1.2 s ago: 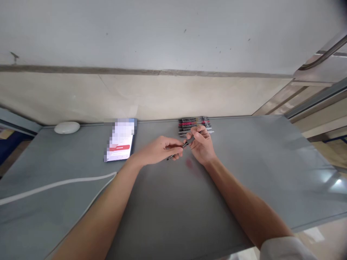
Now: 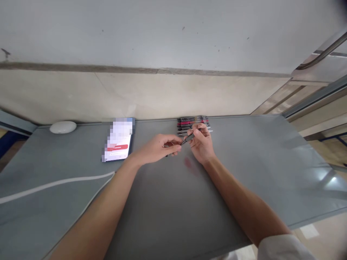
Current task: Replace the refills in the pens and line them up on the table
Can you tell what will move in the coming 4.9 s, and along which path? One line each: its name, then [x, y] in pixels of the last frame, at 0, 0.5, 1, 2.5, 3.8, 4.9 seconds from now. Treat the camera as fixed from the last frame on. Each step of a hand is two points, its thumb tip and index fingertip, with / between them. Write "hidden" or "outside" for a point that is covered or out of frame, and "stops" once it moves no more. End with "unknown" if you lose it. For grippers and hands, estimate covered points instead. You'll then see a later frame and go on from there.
left hand: [183, 147]/[184, 146] [183, 148]/[181, 158] [182, 145]/[183, 143] [183, 147]/[181, 155] stops

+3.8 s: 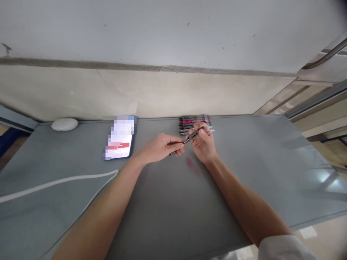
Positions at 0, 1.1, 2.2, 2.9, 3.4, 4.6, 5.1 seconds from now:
gray and black pen: [185, 142] [184, 144] [172, 135] [197, 142] [194, 138] [190, 138] [189, 138]
left hand: [184, 146]/[183, 154] [184, 148]/[182, 155] [177, 138]/[175, 135] [170, 142]/[170, 133] [176, 148]/[171, 133] unknown
right hand: [198, 130]/[200, 128] [195, 130]/[198, 128] [196, 133]/[193, 131] [218, 133]/[213, 135] [219, 132]/[211, 140] [213, 130]/[207, 139] [215, 130]/[206, 138]

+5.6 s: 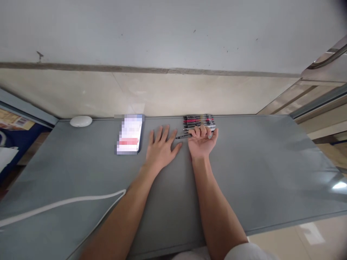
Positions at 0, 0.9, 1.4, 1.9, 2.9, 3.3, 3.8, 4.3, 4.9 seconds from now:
gray and black pen: [191, 136] [192, 135] [192, 135] [192, 135] [192, 135] [190, 140] [192, 137] [198, 132] [199, 133]
right hand: [217, 128]/[209, 137] [215, 127]/[209, 138] [212, 128]/[208, 138] [220, 128]/[208, 137] [217, 125]/[205, 128] [187, 144]/[179, 140] [195, 137]/[188, 137] [201, 134]/[194, 133] [202, 135]/[194, 134]

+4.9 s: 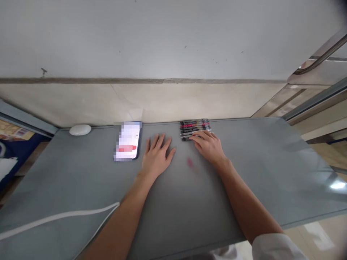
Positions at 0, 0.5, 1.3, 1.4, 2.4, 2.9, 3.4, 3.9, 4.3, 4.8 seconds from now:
left hand: [173, 150]/[171, 139] [173, 149]/[171, 139] [172, 152]/[171, 142] [172, 152]/[171, 142] [172, 160]/[171, 147] [172, 161]/[171, 147] [172, 161]/[171, 147] [172, 160]/[171, 147] [181, 149]/[180, 138] [189, 140]/[187, 130]
right hand: [198, 139]/[191, 139] [198, 140]/[190, 140] [196, 139]/[189, 139] [196, 139]/[190, 140] [184, 163]/[181, 150] unknown

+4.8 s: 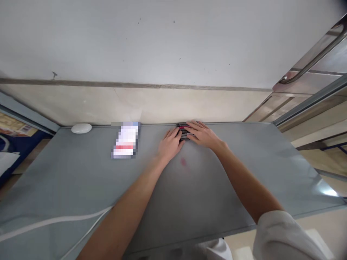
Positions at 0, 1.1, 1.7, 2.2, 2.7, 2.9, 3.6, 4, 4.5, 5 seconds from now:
bunch of assorted pens: [189, 131] [188, 137] [185, 140] [184, 140] [180, 138] [176, 137] [164, 133] [162, 133] stops
left hand: [184, 141]/[183, 132] [173, 136]/[178, 133] [183, 145]/[178, 136] [180, 141]/[178, 132] [188, 147]/[179, 134] [182, 146]/[177, 132] [177, 141]/[173, 128] [170, 140]/[172, 128] [168, 139]/[170, 128] [165, 142]/[168, 134]
right hand: [189, 136]/[184, 128] [186, 134]/[183, 129] [195, 137]/[184, 136] [196, 140]/[183, 138] [192, 139]/[183, 135] [191, 136]/[183, 132] [181, 139]/[177, 135] [181, 138]/[176, 134] [175, 138]/[170, 135] [175, 143]/[171, 137]

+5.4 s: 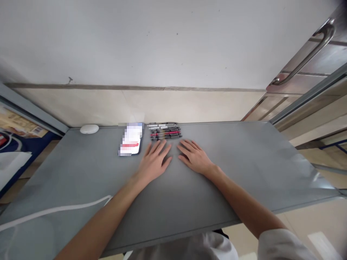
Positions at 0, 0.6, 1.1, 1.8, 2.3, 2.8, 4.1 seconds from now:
black pen: [166, 138] [166, 138] [167, 137] [175, 144] [181, 142] stops
left hand: [171, 158]/[171, 146] [170, 157]/[171, 147] [168, 143]/[171, 139] [175, 144]/[177, 144] [181, 143]/[181, 150] [180, 145]/[181, 148] [179, 146]/[180, 152]
right hand: [181, 158]/[177, 147] [180, 158]/[177, 147] [182, 155]/[178, 148] [190, 137]/[187, 136] [189, 130]/[190, 130] [188, 132]/[190, 131] [186, 133]/[187, 133]

